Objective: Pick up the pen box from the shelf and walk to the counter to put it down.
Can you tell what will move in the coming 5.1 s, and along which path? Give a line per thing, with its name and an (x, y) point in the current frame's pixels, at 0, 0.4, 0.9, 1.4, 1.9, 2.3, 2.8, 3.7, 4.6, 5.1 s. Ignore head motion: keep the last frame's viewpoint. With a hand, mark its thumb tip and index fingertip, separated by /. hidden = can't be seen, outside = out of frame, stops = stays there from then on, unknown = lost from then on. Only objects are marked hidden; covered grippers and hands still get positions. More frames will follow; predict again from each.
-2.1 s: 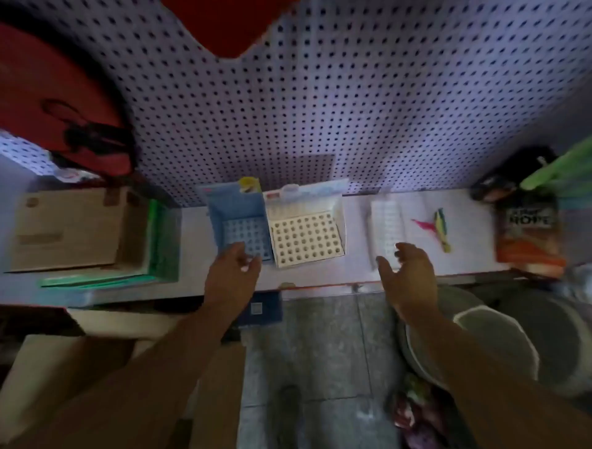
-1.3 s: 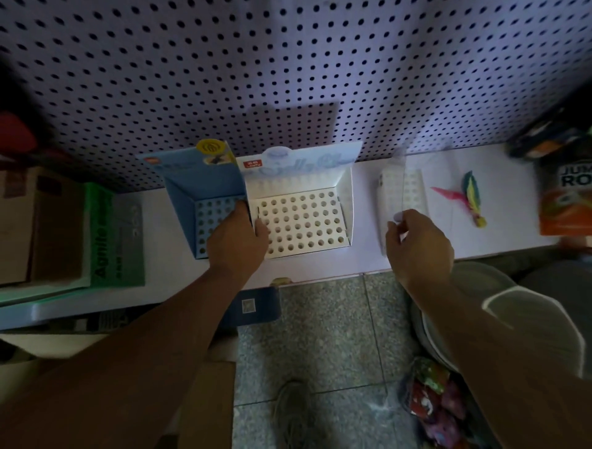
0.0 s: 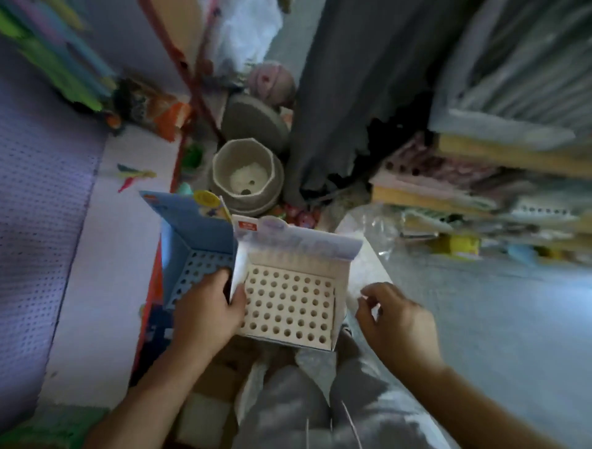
blue pen display box: (196, 250) (368, 236) outside outside outside outside outside outside outside outside
white pen display box: (291, 285) (426, 331) outside outside outside outside outside outside outside outside
clear plastic pen holder with white base: (368, 264) (504, 374) outside outside outside outside outside outside outside outside
left hand: (243, 284)/(237, 283) (377, 290)/(367, 284) (581, 381)/(569, 380) outside outside outside outside outside outside outside
right hand: (363, 307)/(363, 302) (470, 393)/(474, 394) outside outside outside outside outside outside outside outside

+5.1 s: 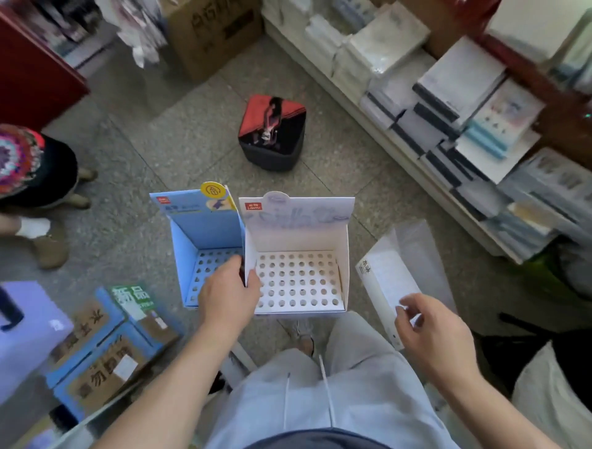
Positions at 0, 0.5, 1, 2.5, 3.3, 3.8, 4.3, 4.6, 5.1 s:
blue pen display box: (205, 245) (193, 61) outside outside outside outside outside stops
white pen display box: (297, 257) (272, 78) outside outside outside outside outside stops
clear plastic pen holder with white base: (396, 278) (350, 70) outside (347, 0) outside outside stops
left hand: (251, 270)/(248, 279) (232, 101)/(229, 106) outside outside outside outside outside outside outside
right hand: (400, 316)/(402, 308) (348, 68)/(348, 66) outside outside outside outside outside outside outside

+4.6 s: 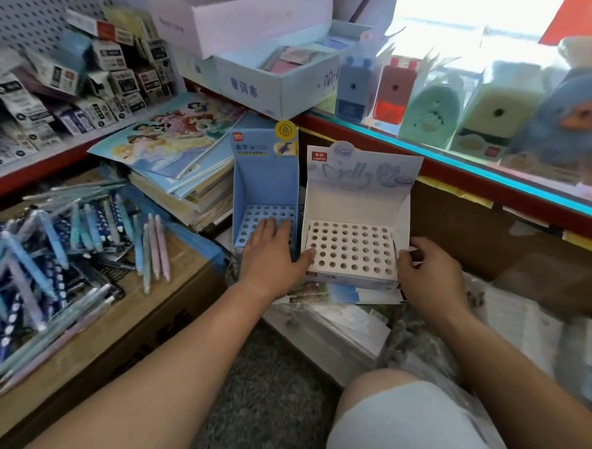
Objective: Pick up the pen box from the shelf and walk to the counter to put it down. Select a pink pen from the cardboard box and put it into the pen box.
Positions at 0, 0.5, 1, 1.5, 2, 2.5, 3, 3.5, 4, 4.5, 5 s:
white pen display box: (356, 218) (366, 223) (372, 226) (282, 220) stops
pile of loose pens: (54, 268) (54, 268) (54, 268) (54, 268) (54, 268) (68, 294) (77, 302) (70, 307) (78, 307) (27, 292) outside
left hand: (311, 247)/(287, 216) (313, 240)/(318, 225) (316, 246)/(307, 230) (117, 252)/(119, 250) outside outside outside outside outside outside outside
right hand: (404, 248)/(399, 239) (410, 253)/(412, 243) (406, 258)/(424, 251) (224, 287)/(231, 256) (10, 319)/(34, 249) outside/(35, 194) outside/(24, 197) outside outside (21, 244)/(34, 219) (94, 320)/(124, 244)

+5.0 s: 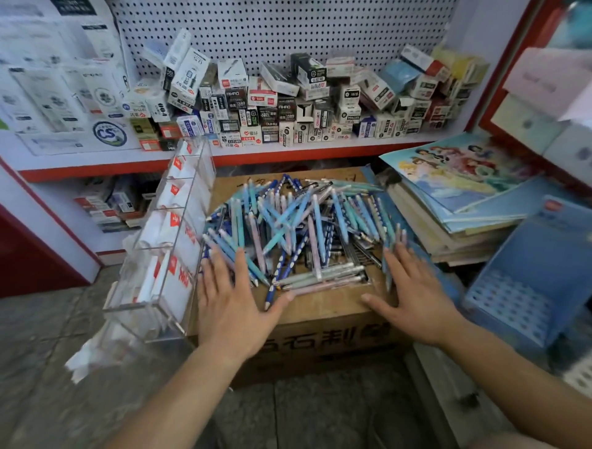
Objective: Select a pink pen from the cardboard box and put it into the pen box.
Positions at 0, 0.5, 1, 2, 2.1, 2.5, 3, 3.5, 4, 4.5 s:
pink pen: (402, 255) (402, 255) (402, 255) (397, 250) (398, 252) (401, 240) (335, 240) (334, 240) (340, 232) (332, 238)
pink pen: (395, 250) (395, 250) (395, 250) (395, 250) (395, 250) (395, 250) (398, 238) (403, 238) (348, 237) (340, 241)
left hand: (290, 288)/(235, 242) (298, 280)/(242, 235) (293, 284)/(224, 240) (325, 272)/(317, 274) (323, 271)/(318, 279) (353, 256)/(358, 257) (341, 257)/(342, 251) (340, 258)/(340, 250) (350, 256)/(352, 245) (342, 260)/(341, 246)
right hand: (365, 293)/(385, 243) (346, 282)/(384, 234) (334, 287)/(379, 239) (393, 264)/(398, 266) (390, 268)/(397, 271) (403, 268)/(404, 265) (386, 256)/(399, 262) (400, 262)/(404, 264) (358, 259)/(364, 263) (382, 273)/(393, 275)

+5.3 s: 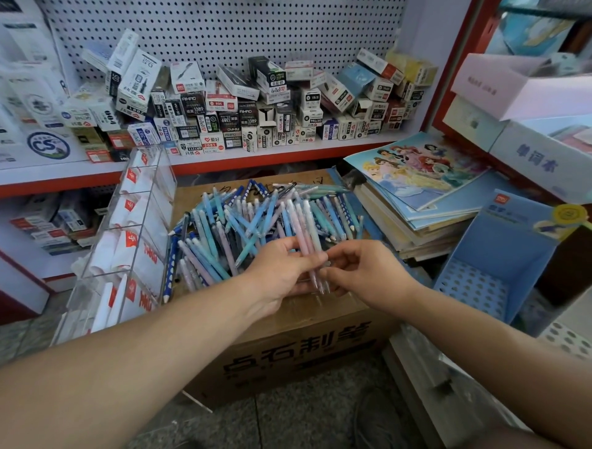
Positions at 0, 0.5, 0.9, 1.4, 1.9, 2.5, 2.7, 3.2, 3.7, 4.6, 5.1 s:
pink pen: (299, 239) (297, 241) (296, 242) (297, 232) (270, 238) (253, 247) (258, 252) (267, 258) (326, 244) (525, 289) (520, 296)
pink pen: (306, 241) (303, 243) (303, 244) (304, 236) (275, 244) (257, 253) (262, 258) (273, 264) (339, 254) (557, 302) (546, 305)
pale grey pen: (315, 241) (313, 246) (312, 248) (314, 236) (283, 245) (266, 254) (271, 259) (281, 264) (348, 256) (591, 314) (578, 315)
light blue pen: (360, 228) (358, 237) (360, 238) (322, 231) (290, 246) (271, 255) (274, 261) (287, 268) (370, 262) outside outside
translucent grey-green pen: hidden hidden hidden hidden hidden (307, 284) (310, 285) (330, 273) (417, 276) outside outside
left hand: (326, 258)/(322, 246) (322, 263)/(319, 252) (318, 264)/(316, 252) (324, 257)/(325, 248) (298, 262)/(295, 251) (278, 270)/(275, 260) (281, 277)/(280, 264) (289, 283)/(289, 268) (352, 275)/(349, 257) (540, 330)/(546, 310) (538, 335)/(543, 315)
right hand: (320, 271)/(319, 263) (346, 254)/(364, 254) (352, 257)/(364, 266) (330, 263)/(332, 258) (306, 274)/(307, 267) (328, 286)/(330, 276) (331, 285)/(335, 276) (356, 256)/(355, 256) (437, 254)/(438, 252) outside outside

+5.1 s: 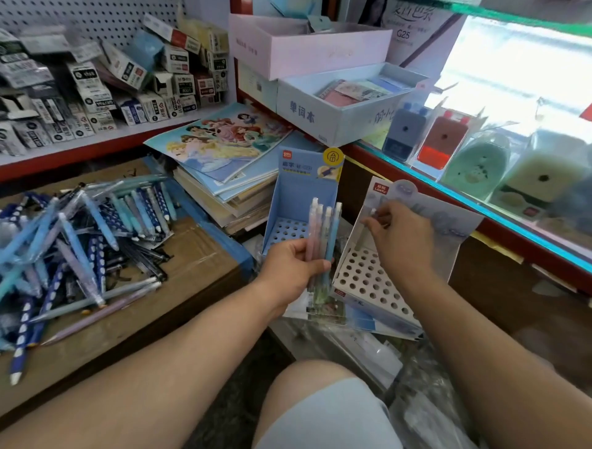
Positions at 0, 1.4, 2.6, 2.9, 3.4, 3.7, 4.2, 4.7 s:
pink pen: (312, 236) (327, 245) (332, 246) (331, 247) (332, 242) (354, 250) (348, 246) (354, 245)
pink pen: (317, 239) (333, 248) (338, 248) (337, 249) (341, 246) (363, 252) (405, 238) (394, 241)
pale grey pen: (325, 241) (345, 247) (407, 231) (399, 232) (394, 234) stops
light blue pen: (332, 239) (384, 230) stops
left hand: (329, 264)/(329, 246) (344, 274)/(344, 261) (346, 275)/(347, 257) (344, 276)/(345, 257) (346, 276)/(347, 259) (364, 286)/(367, 271) (350, 281)/(346, 265) (350, 276)/(351, 264)
right hand: (367, 215)/(374, 212) (390, 220)/(390, 213) (403, 226)/(406, 216) (396, 227)/(398, 219) (390, 237)/(394, 238) (359, 249)/(363, 239) (411, 231)/(415, 219) (397, 238)/(399, 236)

